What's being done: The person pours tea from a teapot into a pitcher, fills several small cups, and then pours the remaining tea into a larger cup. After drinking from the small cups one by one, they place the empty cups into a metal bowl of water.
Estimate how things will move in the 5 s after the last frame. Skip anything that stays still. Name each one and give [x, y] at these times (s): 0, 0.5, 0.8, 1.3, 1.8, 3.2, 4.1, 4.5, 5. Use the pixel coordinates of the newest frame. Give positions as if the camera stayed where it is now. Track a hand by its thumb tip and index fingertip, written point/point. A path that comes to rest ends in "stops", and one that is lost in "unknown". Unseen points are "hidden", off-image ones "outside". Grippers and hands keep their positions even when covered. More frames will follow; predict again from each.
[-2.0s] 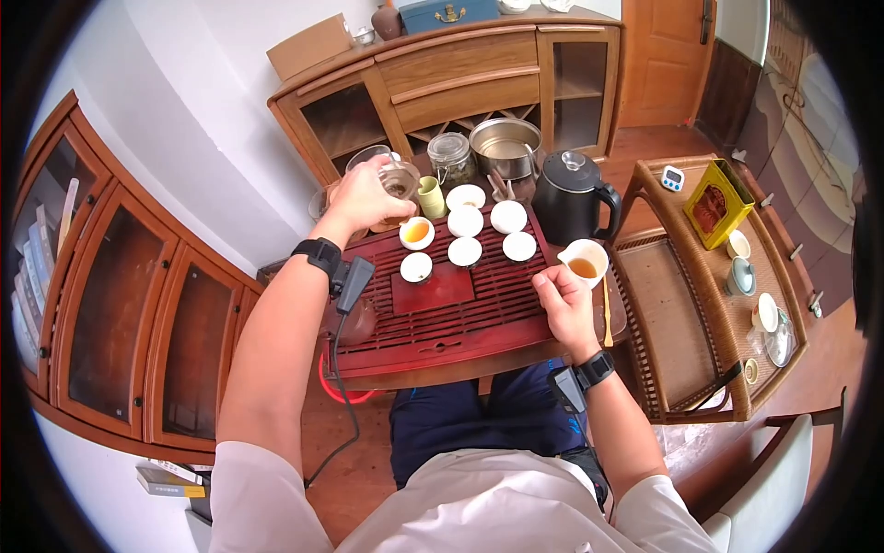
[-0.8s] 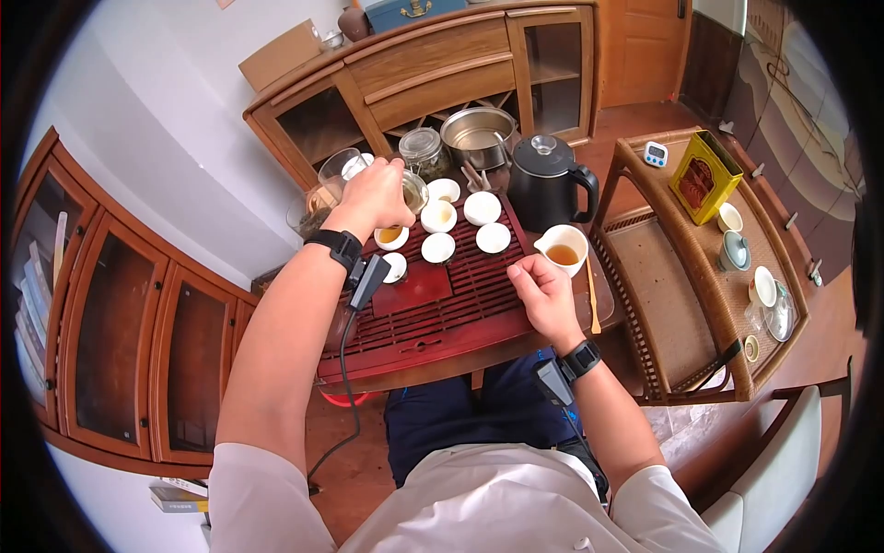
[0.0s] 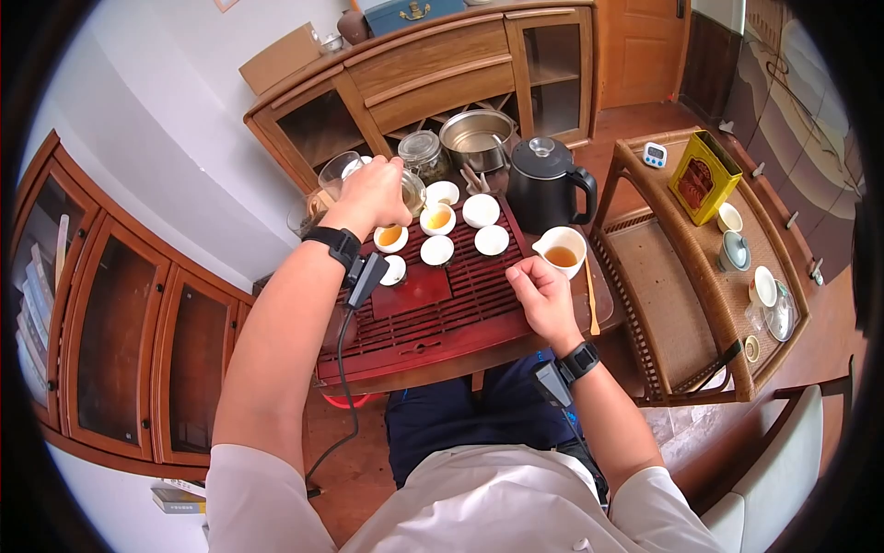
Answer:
clear glass pitcher: [406, 195] [411, 193] [410, 190] [443, 173] [457, 183] [463, 182] [352, 211] [344, 252] [357, 259]
left hand: [398, 215]/[392, 177] [404, 217]/[397, 180] [406, 216]/[394, 177] [447, 200]/[425, 145] [448, 211]/[444, 165] [449, 208]/[453, 160] [361, 235]/[343, 185] [349, 280]/[334, 223] [357, 286]/[345, 232]

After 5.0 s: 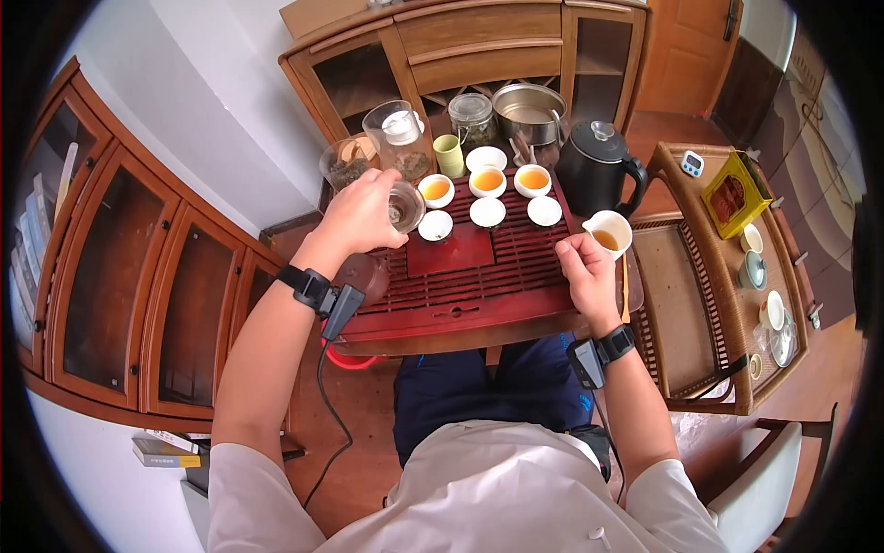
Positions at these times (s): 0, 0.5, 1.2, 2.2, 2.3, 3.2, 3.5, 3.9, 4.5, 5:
clear glass pitcher: [402, 209] [404, 204] [410, 205] [418, 205] [418, 205] [416, 197] [411, 191] [419, 200] [423, 202] [418, 179]
left hand: [398, 237]/[392, 179] [393, 230]/[396, 170] [393, 229]/[404, 172] [398, 224]/[412, 170] [397, 224]/[412, 170] [393, 213]/[411, 160] [387, 210]/[405, 156] [395, 216]/[413, 162] [398, 218]/[414, 165] [416, 211]/[407, 149]

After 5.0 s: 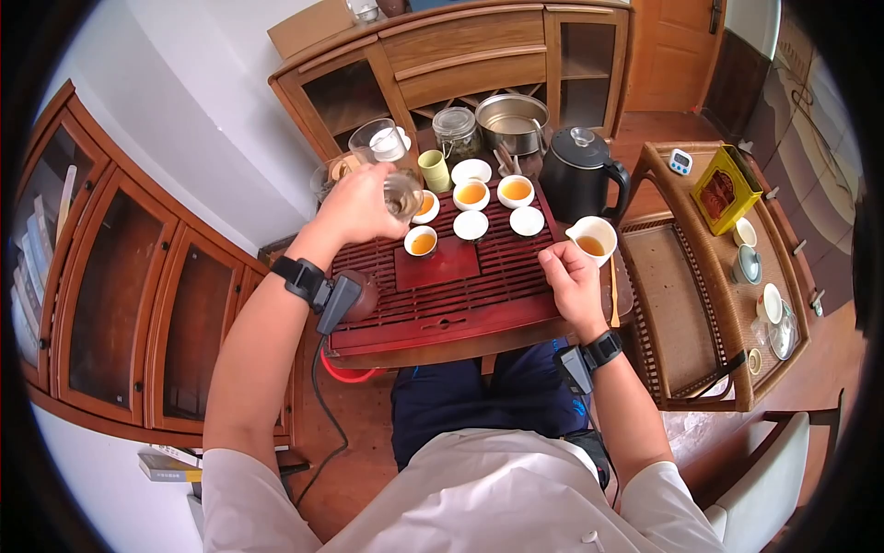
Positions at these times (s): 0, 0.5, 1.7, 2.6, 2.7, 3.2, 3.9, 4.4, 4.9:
clear glass pitcher: [401, 196] [452, 194] [462, 202] [464, 201] [464, 201] [469, 187] [523, 199] [528, 203] [515, 193]
left hand: [400, 228]/[389, 168] [432, 222]/[444, 161] [433, 213]/[456, 169] [436, 208]/[458, 173] [436, 210]/[459, 173] [457, 215]/[461, 153] [495, 205]/[522, 165] [503, 196]/[530, 167] [515, 192]/[533, 171]

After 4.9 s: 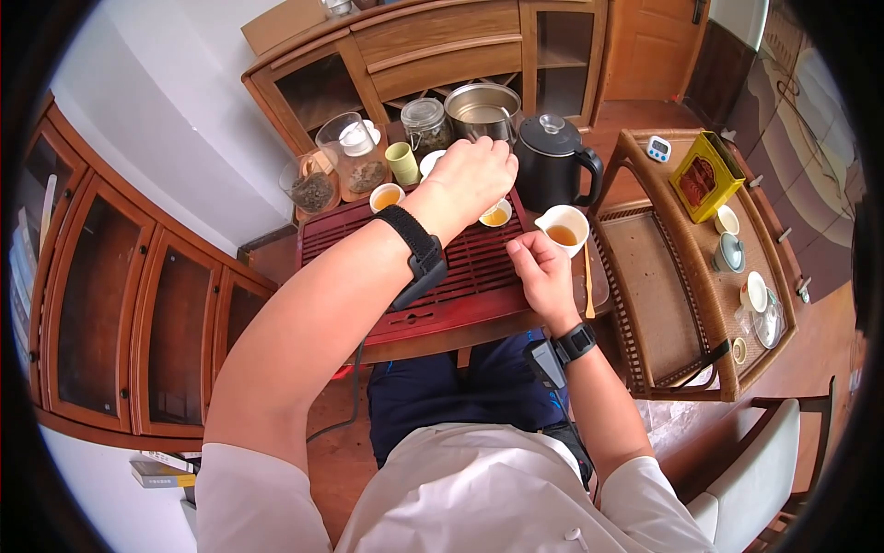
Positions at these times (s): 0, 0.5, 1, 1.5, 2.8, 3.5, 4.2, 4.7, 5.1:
clear glass pitcher: [480, 183] [465, 173] [450, 164] [457, 158] [465, 169] [472, 155] [324, 204] [323, 218] [321, 220]
left hand: [481, 182]/[499, 160] [489, 180]/[495, 167] [497, 184]/[501, 171] [505, 181]/[509, 167] [506, 198]/[513, 173] [458, 186]/[455, 122] [337, 215]/[313, 183] [337, 240]/[314, 194] [338, 253]/[307, 189]

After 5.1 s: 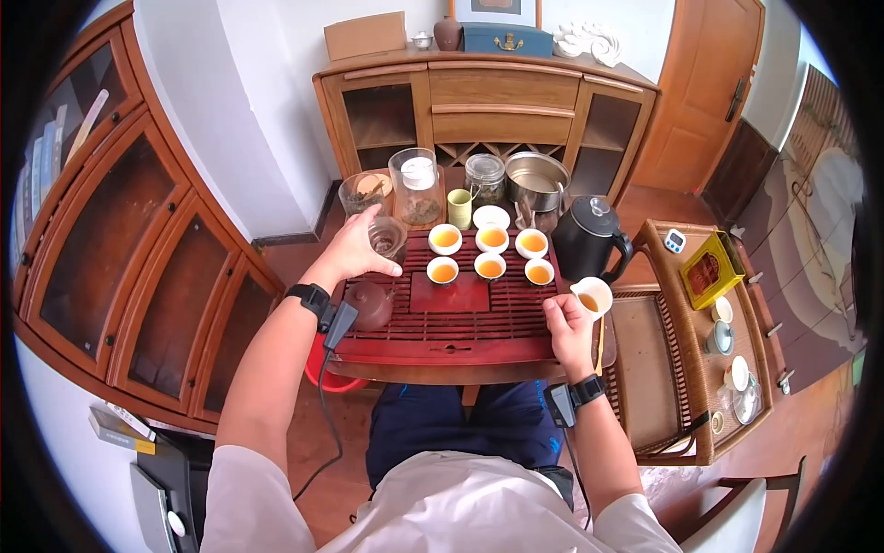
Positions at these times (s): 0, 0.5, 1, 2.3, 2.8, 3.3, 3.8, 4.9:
white ceramic pitcher: [591, 297] [591, 297] [591, 297] [591, 297] [590, 300] [589, 299] [606, 277] [567, 309]
left hand: [396, 274]/[376, 207] [395, 261]/[369, 209] [391, 265]/[363, 217] [386, 320]/[343, 278] [381, 318]/[346, 280] stops
right hand: [546, 301]/[544, 309] [545, 300]/[544, 308] [544, 301]/[544, 308] [564, 300]/[550, 308] [590, 307]/[619, 289] [576, 313]/[603, 288] [591, 293]/[620, 261] [557, 346]/[580, 273]

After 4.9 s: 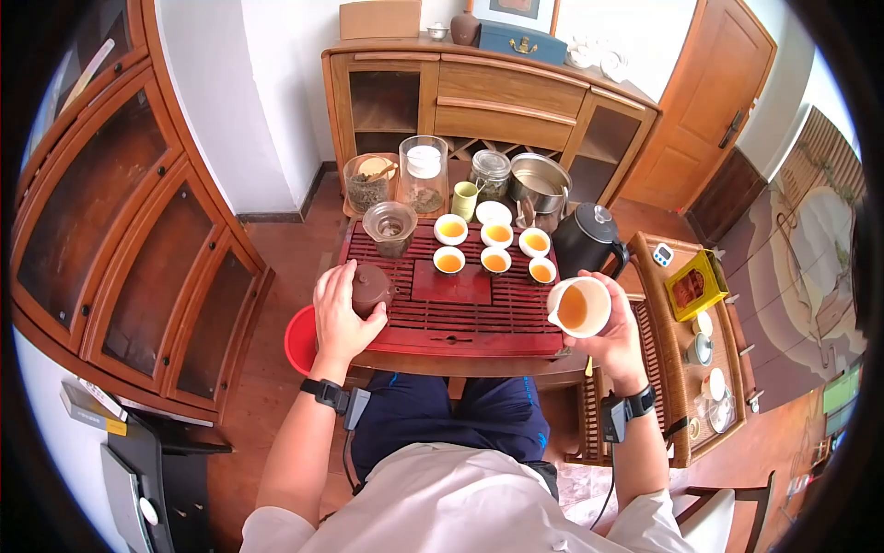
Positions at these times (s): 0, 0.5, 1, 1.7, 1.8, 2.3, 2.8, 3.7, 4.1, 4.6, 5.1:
white ceramic pitcher: [579, 307] [547, 318] [566, 286] [465, 203] [454, 204] [450, 225] [443, 263] [403, 265] [396, 266] [389, 264] [377, 264]
brown clay teapot lid: [367, 283] [367, 283] [367, 283] [367, 283] [367, 283] [367, 283] [370, 276] [346, 276] [336, 276] stops
right hand: [565, 342]/[590, 275] [541, 337]/[558, 291] [549, 305]/[575, 263] [453, 225]/[480, 179] [445, 228]/[468, 178] [441, 237]/[459, 201] [436, 290]/[455, 239] [404, 294]/[411, 234] [403, 294]/[394, 235] [401, 291]/[382, 234] [392, 282]/[358, 243]

